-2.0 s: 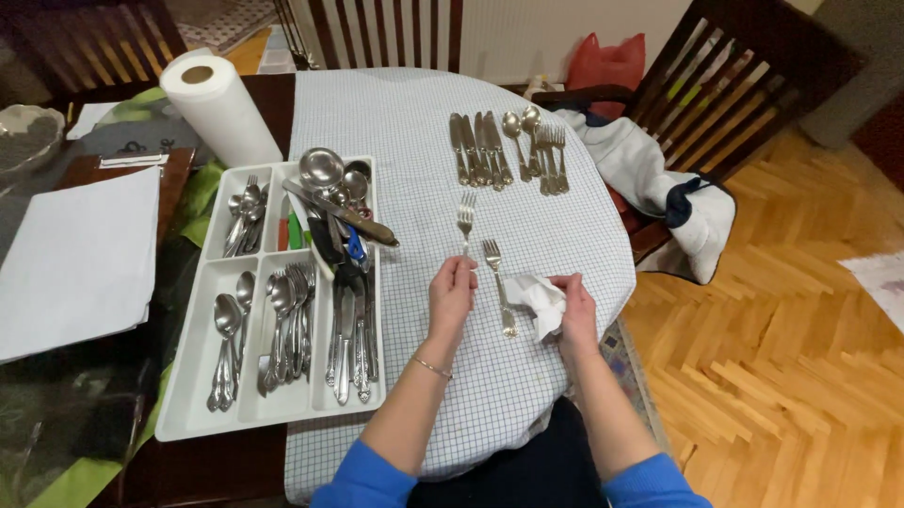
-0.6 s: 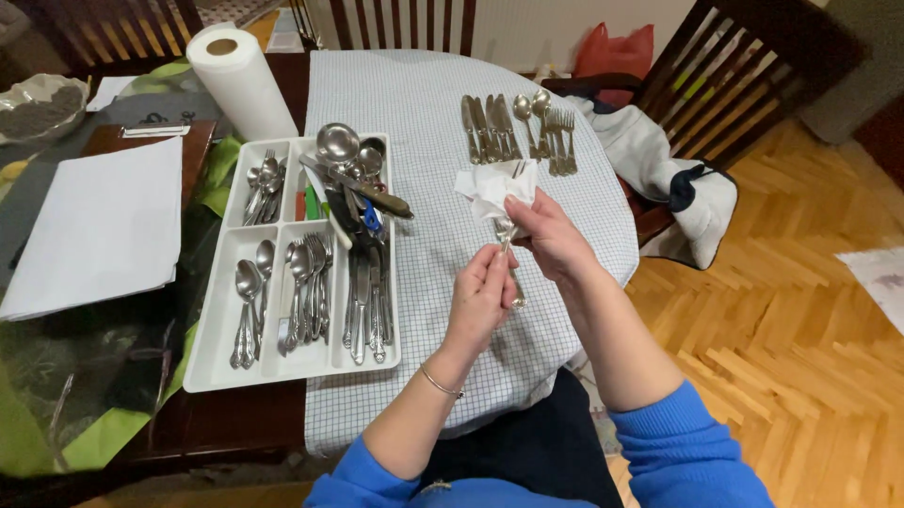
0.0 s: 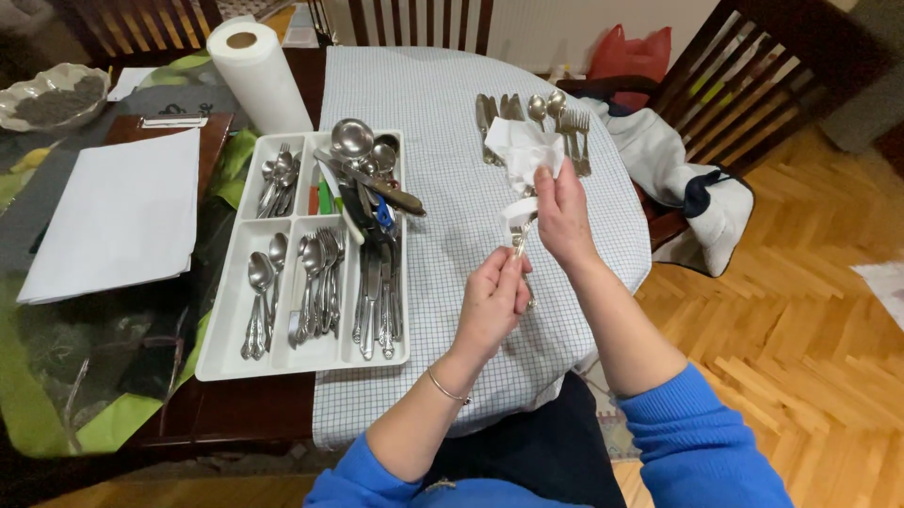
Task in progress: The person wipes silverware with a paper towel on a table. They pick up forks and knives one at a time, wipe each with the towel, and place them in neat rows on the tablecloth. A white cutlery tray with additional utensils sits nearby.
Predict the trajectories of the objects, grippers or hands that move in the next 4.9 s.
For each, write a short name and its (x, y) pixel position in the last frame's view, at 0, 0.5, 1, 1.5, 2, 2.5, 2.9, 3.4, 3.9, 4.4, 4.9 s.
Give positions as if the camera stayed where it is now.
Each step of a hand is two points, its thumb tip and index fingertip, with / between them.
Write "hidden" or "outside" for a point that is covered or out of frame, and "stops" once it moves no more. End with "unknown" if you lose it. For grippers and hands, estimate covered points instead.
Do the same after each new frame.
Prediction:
crumpled white paper towel: (524, 155) (542, 178) (522, 176) (519, 169) (541, 216) (528, 223) (515, 247) (517, 261) (504, 300) (565, 214) (537, 187)
ornate silver fork: (523, 229) (523, 216) (529, 213) (525, 221) (508, 222) (539, 225) (536, 224) (539, 201) (508, 203) (528, 224) (536, 219)
left hand: (515, 257)/(532, 271) (510, 247)/(527, 259) (519, 242)/(535, 254) (515, 249)/(531, 261) (496, 240)/(513, 255) (523, 288)/(534, 307) (512, 284)/(524, 309) (513, 270)/(516, 293) (520, 217)/(524, 223) (530, 243)/(537, 263) (533, 252)/(540, 271)
right hand: (548, 169)/(539, 156) (563, 171)/(542, 175) (531, 187)/(527, 195) (527, 175)/(523, 176) (548, 203)/(537, 222) (538, 198)/(533, 214) (526, 225)/(522, 244) (529, 243)/(518, 258) (528, 262)/(521, 286) (594, 202)/(576, 195) (554, 202)/(547, 169)

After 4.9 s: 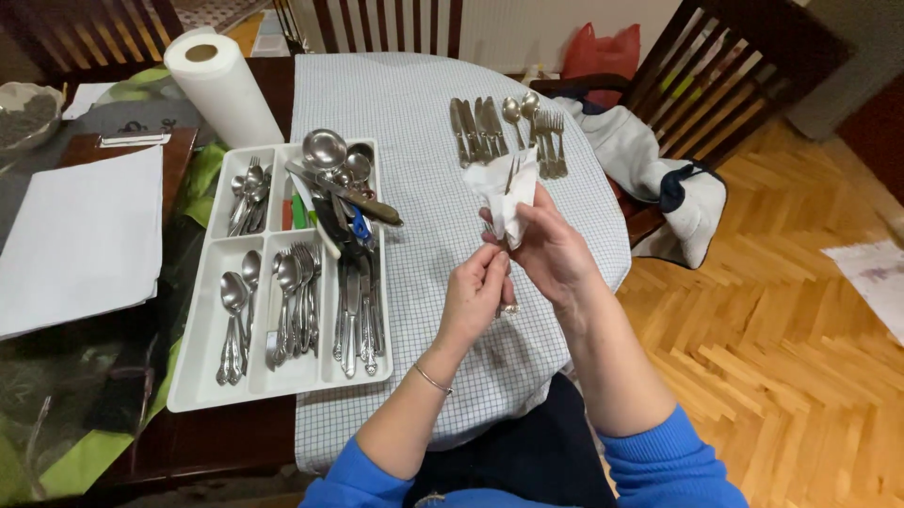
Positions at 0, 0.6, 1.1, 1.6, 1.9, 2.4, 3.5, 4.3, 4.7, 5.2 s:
crumpled white paper towel: (504, 190) (497, 198) (493, 178) (498, 170) (550, 144) (509, 345) (568, 209) (568, 216) (552, 283) (554, 288)
ornate silver fork: (506, 223) (510, 233) (498, 240) (499, 249) (497, 267) (474, 224) (565, 152) stops
left hand: (504, 256)/(512, 274) (505, 266)/(511, 284) (495, 262)/(506, 285) (495, 270)/(507, 291) (486, 296)/(502, 315) (484, 237)/(489, 238) (484, 258)/(491, 257) (490, 261)/(494, 260) (500, 258)/(499, 256) (531, 137)/(533, 144)
right hand: (521, 205)/(513, 172) (505, 209)/(503, 200) (508, 187)/(501, 179) (516, 184)/(509, 178) (567, 160)/(563, 147) (505, 289)/(492, 287) (577, 179)/(576, 189) (579, 187)/(574, 186) (570, 250)/(563, 244) (570, 259)/(561, 260)

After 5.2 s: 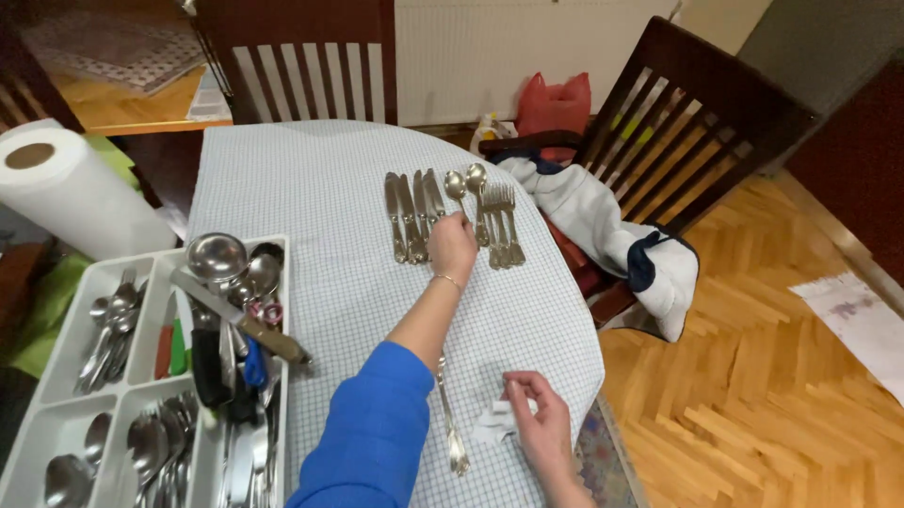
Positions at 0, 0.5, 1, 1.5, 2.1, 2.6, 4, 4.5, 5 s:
crumpled white paper towel: (496, 419) (501, 418) (498, 417) (499, 416) (498, 415) (497, 416) (480, 429) (481, 436) (442, 340)
ornate silver fork: (446, 405) (446, 405) (446, 405) (446, 405) (446, 405) (446, 405) (421, 393) (404, 396) (434, 414)
silver spoon: (463, 210) (461, 204) (459, 202) (471, 191) (460, 204) (460, 205) (428, 259) stops
left hand: (465, 224)/(467, 232) (478, 205)/(476, 205) (472, 199)/(458, 206) (470, 194)/(470, 197) (460, 212)/(465, 213) (480, 214)/(473, 220) (433, 412)/(429, 403) (402, 416)/(409, 416) (422, 444)/(439, 461)
right hand: (513, 382)/(503, 380) (515, 385)/(506, 381) (514, 383)/(505, 378) (514, 383)/(505, 379) (513, 383)/(504, 379) (512, 384)/(503, 380) (498, 429)/(496, 400) (484, 451)/(481, 422) (432, 371)/(434, 362)

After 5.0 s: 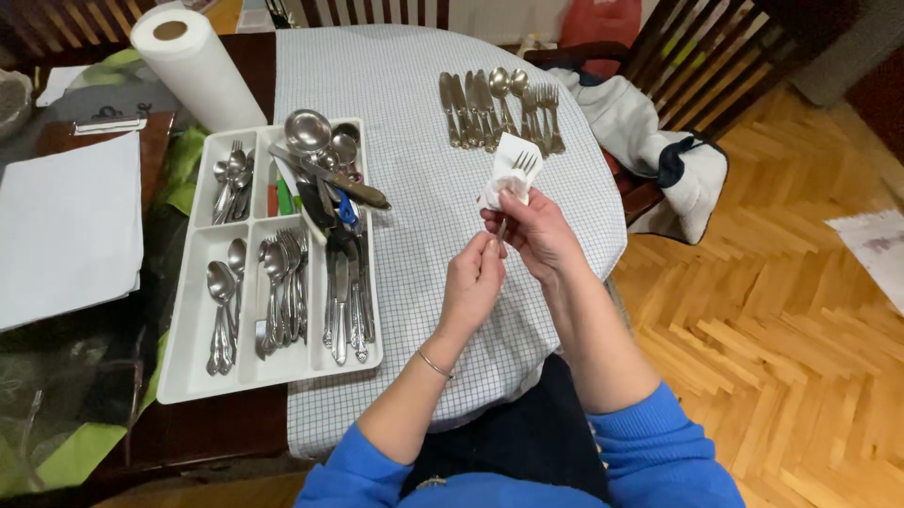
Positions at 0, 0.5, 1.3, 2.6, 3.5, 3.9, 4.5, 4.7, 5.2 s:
crumpled white paper towel: (511, 169) (510, 154) (496, 170) (493, 149) (482, 220) (514, 163) (480, 161) (482, 138) (488, 211)
ornate silver fork: (507, 214) (500, 218) (498, 215) (501, 162) (474, 151) (458, 163) (480, 213) (482, 202) (454, 163)
left hand: (493, 244)/(506, 258) (488, 245)/(501, 262) (488, 243)/(501, 260) (484, 239)/(502, 261) (484, 166)/(489, 165) (458, 180)/(475, 194) (478, 230)/(494, 251) (481, 228)/(497, 248) (463, 181)/(480, 184)
right hand: (503, 193)/(502, 192) (500, 170)/(502, 168) (493, 185)/(485, 192) (501, 131)/(483, 150) (482, 213)/(476, 230) (532, 155)/(506, 168) (484, 155)/(473, 163) (485, 132)/(475, 139) (483, 209)/(474, 212)

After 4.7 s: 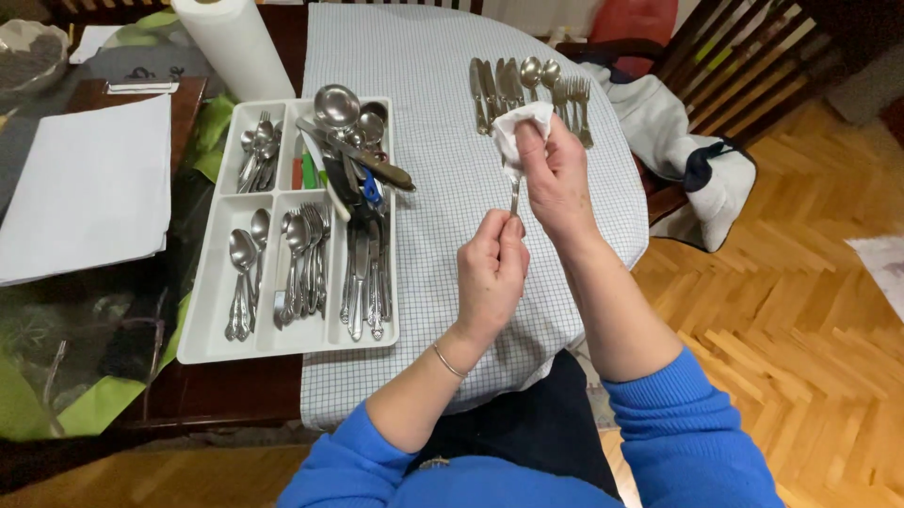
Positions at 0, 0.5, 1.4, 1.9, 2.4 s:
crumpled white paper towel: (518, 131) (516, 205) (579, 172) (578, 161) (543, 206)
ornate silver fork: (516, 195) (489, 154) (573, 125) (571, 125) (565, 117)
left hand: (510, 221)/(524, 243) (494, 173)/(511, 177) (524, 257)/(530, 247) (509, 280)/(516, 274) (508, 276)/(513, 268)
right hand: (523, 125)/(511, 132) (512, 203)/(501, 205) (580, 162)/(573, 167) (581, 154)/(587, 163) (550, 187)/(548, 207)

